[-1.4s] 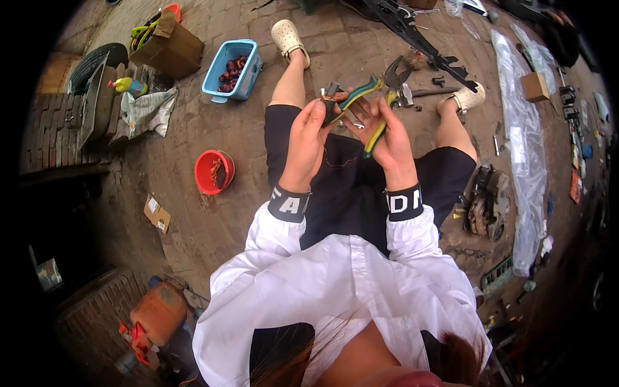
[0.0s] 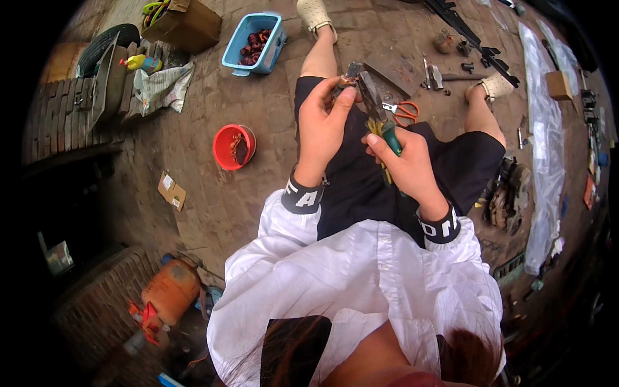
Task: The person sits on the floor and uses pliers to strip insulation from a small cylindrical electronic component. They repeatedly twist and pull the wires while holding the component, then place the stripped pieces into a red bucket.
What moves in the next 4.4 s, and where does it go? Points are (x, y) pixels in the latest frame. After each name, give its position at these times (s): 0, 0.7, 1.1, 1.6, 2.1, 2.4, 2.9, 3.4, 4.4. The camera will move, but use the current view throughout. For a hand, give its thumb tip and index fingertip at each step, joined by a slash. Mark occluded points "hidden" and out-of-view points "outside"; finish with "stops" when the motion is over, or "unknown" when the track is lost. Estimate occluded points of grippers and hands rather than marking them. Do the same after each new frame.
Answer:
green and yellow handled pliers: (378, 121) (374, 121) (385, 131) (398, 127) (424, 117) (439, 102) (429, 110) (463, 102) (447, 99)
small cylindrical motor rotor with copper wire: (342, 85) (345, 83) (358, 88) (370, 90) (396, 80) (386, 56) (401, 39) (396, 50) (401, 63)
left hand: (352, 88)/(351, 80) (354, 84)/(350, 83) (343, 73)/(361, 97) (349, 74)/(368, 110) (398, 79)/(374, 92) (382, 40)/(389, 71) (408, 37)/(396, 51) (389, 35)/(402, 61) (405, 54)/(397, 73)
right hand: (369, 138)/(373, 144) (358, 135)/(366, 140) (380, 139)/(374, 159) (406, 134)/(396, 155) (430, 124)/(425, 141) (446, 109)/(437, 124) (429, 117)/(421, 130) (475, 110)/(465, 118) (449, 93)/(443, 97)

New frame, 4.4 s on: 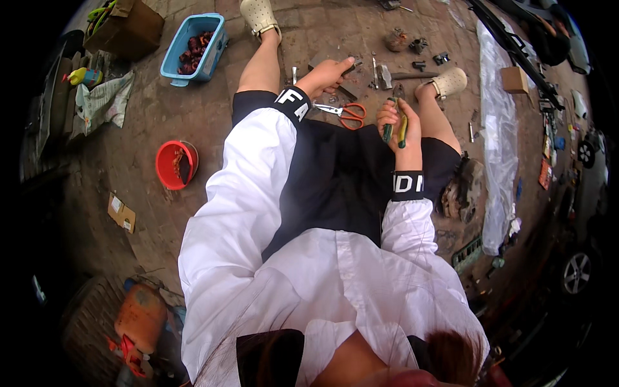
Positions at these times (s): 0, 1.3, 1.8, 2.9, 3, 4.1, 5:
green and yellow handled pliers: (398, 104) (351, 98) (355, 99) (233, 20) (235, 20) (255, 18) (261, 19)
small cylindrical motor rotor with copper wire: (349, 68) (330, 66) (329, 64) (218, 14) (220, 14) (239, 16) (249, 17)
left hand: (354, 58)/(344, 78) (332, 63)/(332, 78) (326, 57)/(334, 71) (210, 16)/(223, 15) (212, 15)/(225, 15) (226, 15)/(246, 13) (242, 11)/(255, 10)
right hand: (400, 99)/(393, 104) (349, 99)/(339, 97) (349, 93)/(341, 94) (367, 31)/(371, 31) (367, 32)/(372, 31) (360, 46)/(364, 47) (345, 80)/(348, 77)

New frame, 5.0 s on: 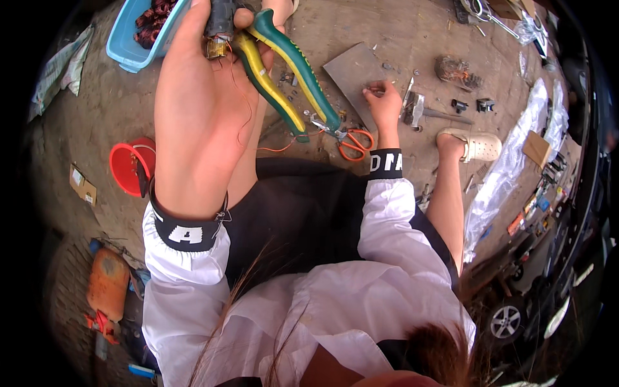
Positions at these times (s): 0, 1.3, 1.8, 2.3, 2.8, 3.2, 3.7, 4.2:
green and yellow handled pliers: (253, 29) (307, 46) (325, 45) (327, 49) stops
small cylindrical motor rotor with copper wire: (221, 21) (296, 24) (313, 28) (316, 32) stops
left hand: outside/(243, 2) (287, 8)/(312, 24) (305, 0)/(336, 14) (310, 3)/(339, 16) (312, 4)/(340, 17) (311, 3)/(339, 14) (311, 1)/(339, 16) (310, 0)/(336, 19)
right hand: (366, 91)/(371, 88) (406, 94)/(406, 88) (400, 87)/(407, 77) (401, 88)/(409, 79) (401, 89)/(409, 79) (401, 90)/(409, 80) (404, 91)/(409, 83) (408, 88)/(409, 84)

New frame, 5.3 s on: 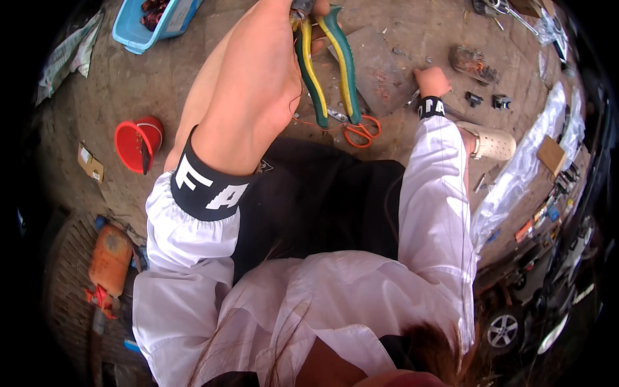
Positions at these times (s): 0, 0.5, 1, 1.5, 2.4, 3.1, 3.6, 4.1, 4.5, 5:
green and yellow handled pliers: (317, 19) (313, 16) (315, 14) (321, 9) (321, 12) (326, 14) (354, 6) (240, 326) (170, 290) (176, 306)
small cylindrical motor rotor with copper wire: (302, 7) (300, 4) outside outside outside outside outside (222, 364) (153, 312) (134, 302)
left hand: outside outside outside outside outside outside outside (189, 370)/(234, 348) (137, 313)/(157, 307) (134, 308)/(133, 296)
right hand: (417, 72)/(427, 75) (427, 77)/(432, 79) (415, 77)/(425, 79) (399, 81)/(402, 87) (417, 78)/(423, 79) (409, 83)/(414, 86) (433, 110)/(432, 105) (241, 295)/(245, 267) (192, 298)/(186, 280) (198, 315)/(194, 300)

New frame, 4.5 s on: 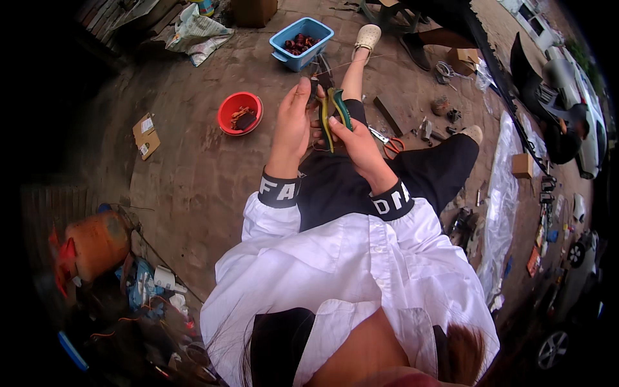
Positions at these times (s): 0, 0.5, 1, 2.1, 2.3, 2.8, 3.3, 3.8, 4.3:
green and yellow handled pliers: (330, 95) (309, 122) (318, 130) (321, 130) (319, 132) (319, 131) (325, 141) (336, 137) (331, 138)
small cylindrical motor rotor with copper wire: (313, 89) (266, 101) (278, 99) (295, 99) (289, 103) (280, 104) (279, 108) (276, 98) (271, 108)
left hand: (299, 80)/(316, 92) (268, 97)/(273, 96) (283, 98)/(281, 91) (302, 99)/(299, 97) (296, 103)/(293, 101) (292, 105)/(284, 96) (291, 108)/(283, 106) (290, 103)/(285, 98) (285, 113)/(274, 99)
right hand: (330, 119)/(319, 123) (316, 149)/(308, 151) (320, 161)/(324, 165) (320, 155)/(319, 157) (317, 158)/(316, 159) (321, 161)/(322, 167) (333, 169)/(327, 179) (342, 174)/(345, 180) (340, 171)/(347, 163)

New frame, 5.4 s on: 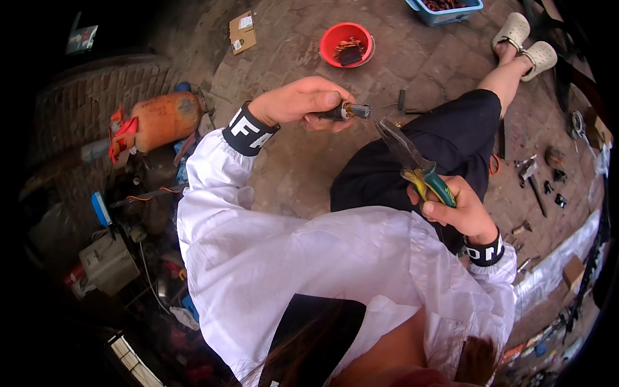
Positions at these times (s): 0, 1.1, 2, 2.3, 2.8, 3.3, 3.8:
green and yellow handled pliers: (421, 174) (436, 216) (448, 164) (450, 164) (443, 157) (438, 159) (441, 175)
small cylindrical motor rotor with copper wire: (337, 112) (337, 152) (386, 86) (391, 91) (396, 98) (396, 96) (400, 107)
left hand: (340, 101)/(350, 123) (338, 159)/(333, 156) (394, 100)/(389, 80) (396, 106)/(394, 83) (401, 114)/(396, 93) (398, 109)/(400, 86) (399, 123)/(397, 102)
right hand: (423, 208)/(415, 201) (442, 246)/(450, 246) (438, 200)/(441, 207) (437, 199)/(440, 203) (432, 194)/(434, 196) (431, 198)/(423, 192) (433, 206)/(431, 212)

